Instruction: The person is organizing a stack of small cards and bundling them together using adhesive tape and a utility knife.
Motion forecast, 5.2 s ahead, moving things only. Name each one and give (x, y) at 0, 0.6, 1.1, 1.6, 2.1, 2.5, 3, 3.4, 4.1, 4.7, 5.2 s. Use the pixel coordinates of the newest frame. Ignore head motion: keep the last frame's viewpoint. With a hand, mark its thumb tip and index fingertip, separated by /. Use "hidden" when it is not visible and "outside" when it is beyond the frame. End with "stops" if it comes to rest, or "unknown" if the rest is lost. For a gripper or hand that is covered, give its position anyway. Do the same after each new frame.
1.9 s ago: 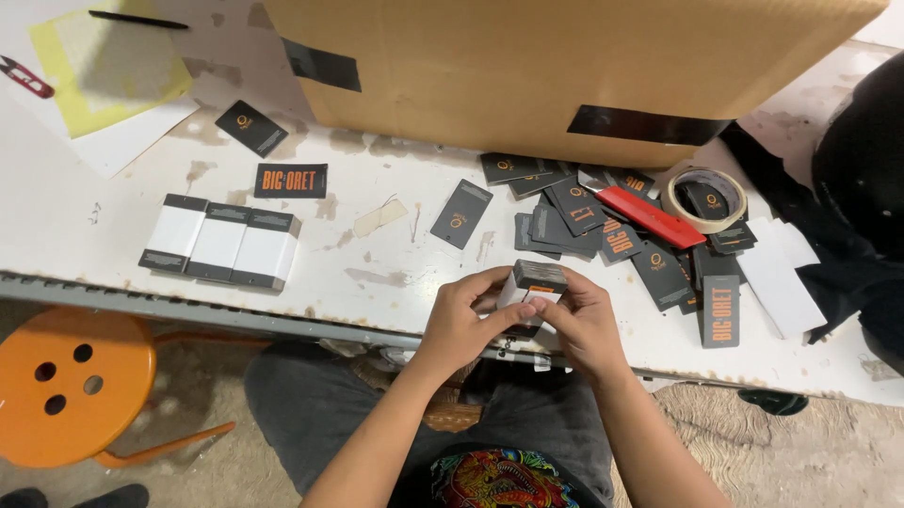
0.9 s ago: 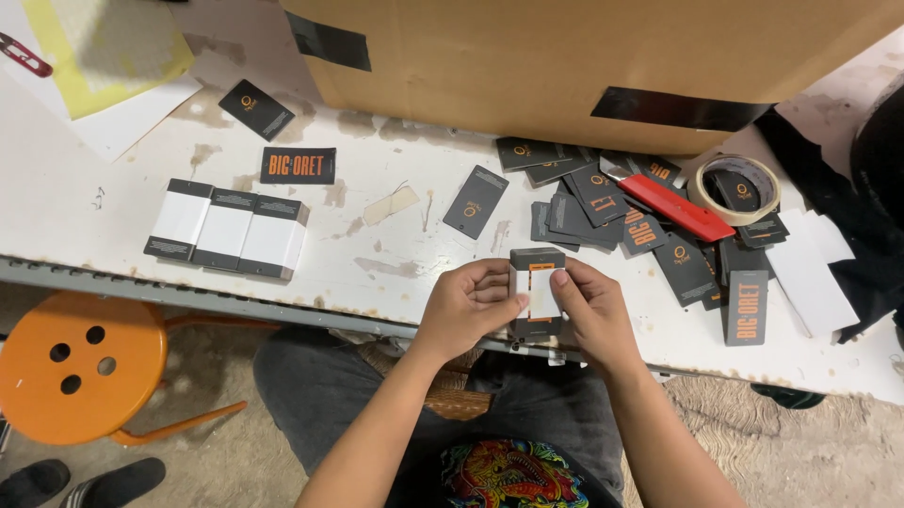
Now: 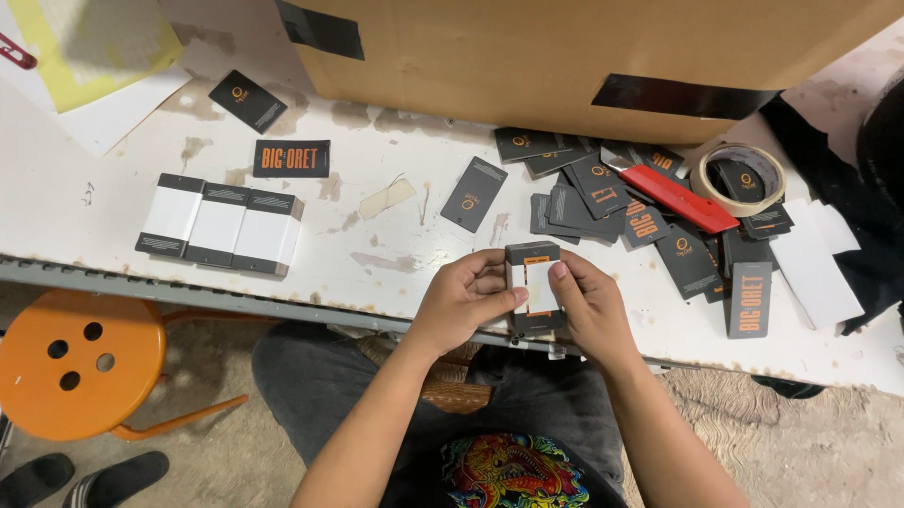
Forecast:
stack of black cards with white paper band: (534, 288) (541, 286) (548, 277) (541, 286) (536, 298) (560, 295) (558, 297) (578, 276) (553, 285) (526, 296) (533, 311)
left hand: (524, 303)/(521, 266) (531, 304)/(531, 262) (516, 296)/(524, 236) (521, 298)/(545, 266) (504, 296)/(494, 246) (518, 269)/(537, 245) (521, 269)/(540, 255) (536, 299)/(527, 263) (582, 314)/(538, 256) (546, 322)/(528, 265) (552, 358)/(545, 274)
right hand: (559, 262)/(536, 248) (544, 299)/(544, 266) (608, 291)/(563, 228) (591, 320)/(554, 228) (541, 319)/(548, 269) (649, 281)/(580, 233) (562, 325)/(587, 258) (575, 291)/(618, 235) (556, 306)/(579, 265) (592, 377)/(578, 251) (573, 303)/(547, 261)

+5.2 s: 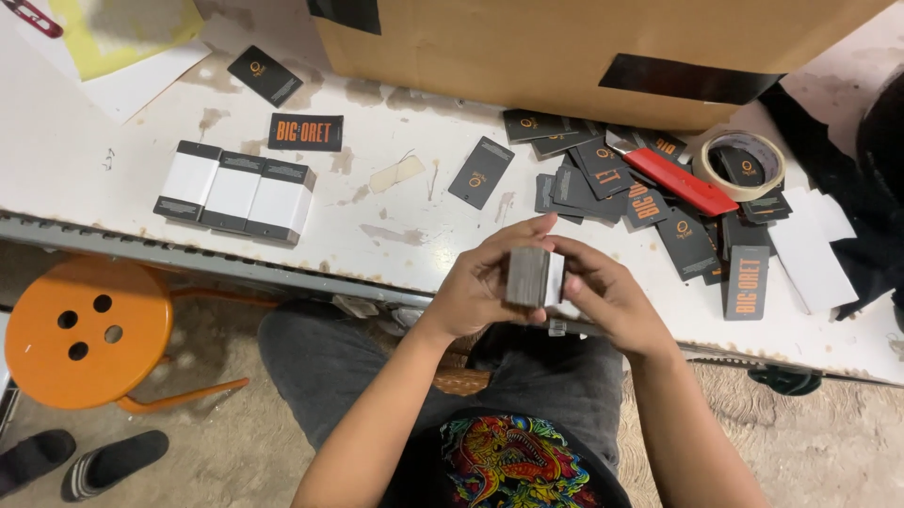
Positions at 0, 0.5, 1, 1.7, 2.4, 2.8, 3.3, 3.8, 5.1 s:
stack of black cards with white paper band: (535, 278) (548, 256) (560, 258) (589, 261) (587, 262) (589, 268) (564, 267) (565, 264) (579, 243)
left hand: (553, 321)/(549, 240) (533, 252)/(518, 205) (520, 235)/(539, 223) (564, 274)/(567, 235) (547, 264)/(549, 234) (545, 266)/(549, 238) (527, 256)/(529, 229) (535, 252)/(529, 226) (562, 276)/(548, 227)
right hand: (575, 271)/(550, 235) (559, 280)/(595, 215) (620, 242)/(575, 209) (565, 283)/(593, 238) (552, 282)/(583, 249) (563, 285)/(588, 250) (570, 287)/(574, 255) (562, 295)/(582, 255) (567, 271)/(591, 241)

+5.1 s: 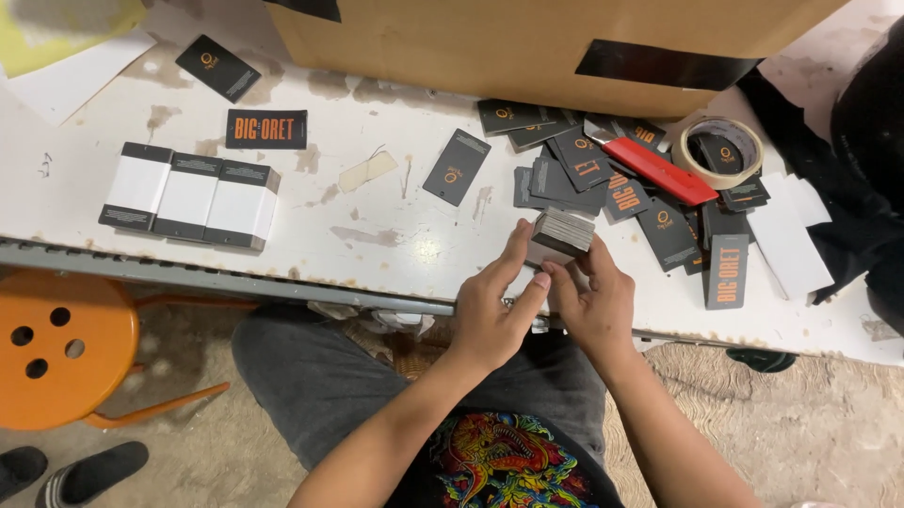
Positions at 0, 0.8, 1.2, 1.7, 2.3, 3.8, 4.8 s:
stack of black cards with white paper band: (559, 240) (551, 241) (532, 250) (547, 264) (536, 264) (544, 263) (529, 258)
red utility knife: (654, 167) (654, 167) (654, 167) (654, 167) (654, 167) (654, 167) (636, 199)
left hand: (542, 277)/(527, 224) (522, 275)/(503, 219) (500, 260)/(483, 210) (501, 223)/(498, 179) (495, 234)/(525, 211) (520, 234)/(546, 243) (546, 276)/(536, 238)
right hand: (548, 267)/(572, 235) (563, 271)/(587, 231) (543, 272)/(559, 240) (629, 245)/(585, 206) (533, 289)/(574, 220) (617, 252)/(564, 190) (626, 248)/(659, 229)

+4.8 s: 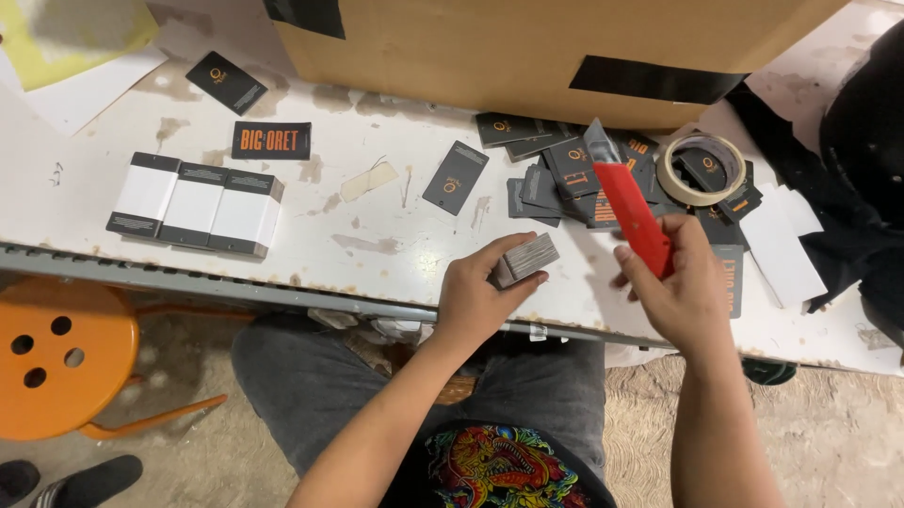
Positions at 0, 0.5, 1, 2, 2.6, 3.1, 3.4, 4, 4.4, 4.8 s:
stack of black cards with white paper band: (524, 261) (521, 266) (524, 262) (525, 260) (507, 258) (505, 263) (504, 264) (502, 263) (510, 259) (508, 257)
red utility knife: (629, 205) (542, 237) (562, 223) (510, 253) (607, 225) (544, 233) (543, 236) (547, 236) (491, 270) (499, 266)
left hand: (541, 280)/(531, 242) (536, 275)/(522, 247) (535, 276)/(521, 241) (526, 281)/(521, 271) (522, 267)/(501, 243) (505, 281)/(491, 249) (507, 278)/(490, 247) (508, 281)/(490, 249) (495, 291)/(489, 258) (495, 288)/(486, 259)
right hand: (619, 252)/(651, 234) (572, 285)/(583, 259) (578, 274)/(594, 253) (538, 306)/(549, 279) (618, 276)/(630, 251) (558, 275)/(573, 256) (559, 278)/(574, 261) (557, 283)/(574, 265) (508, 318)/(524, 301) (518, 309)/(531, 291)

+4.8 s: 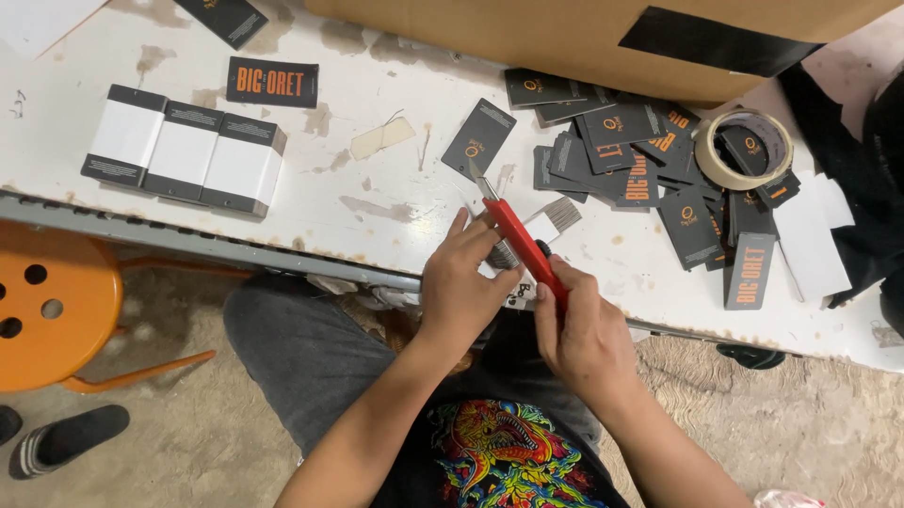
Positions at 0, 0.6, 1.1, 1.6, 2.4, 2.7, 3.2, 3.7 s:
stack of black cards with white paper band: (535, 231) (545, 228) (556, 222) (554, 226) (495, 243) (476, 265) (432, 305) (388, 314)
red utility knife: (521, 240) (600, 213) (622, 195) (599, 204) (667, 174) (655, 182) stops
left hand: (519, 264)/(512, 233) (559, 247)/(538, 203) (559, 245)/(548, 211) (561, 243)/(547, 210) (468, 209)/(457, 204) (448, 208)/(495, 234) (431, 279)/(457, 262) (411, 297)/(423, 272)
right hand: (545, 289)/(560, 270) (620, 263)/(636, 241) (650, 254)/(673, 230) (618, 263)/(640, 241) (646, 229)/(689, 206) (480, 346)/(508, 236) (436, 361)/(435, 217) (379, 378)/(381, 236)

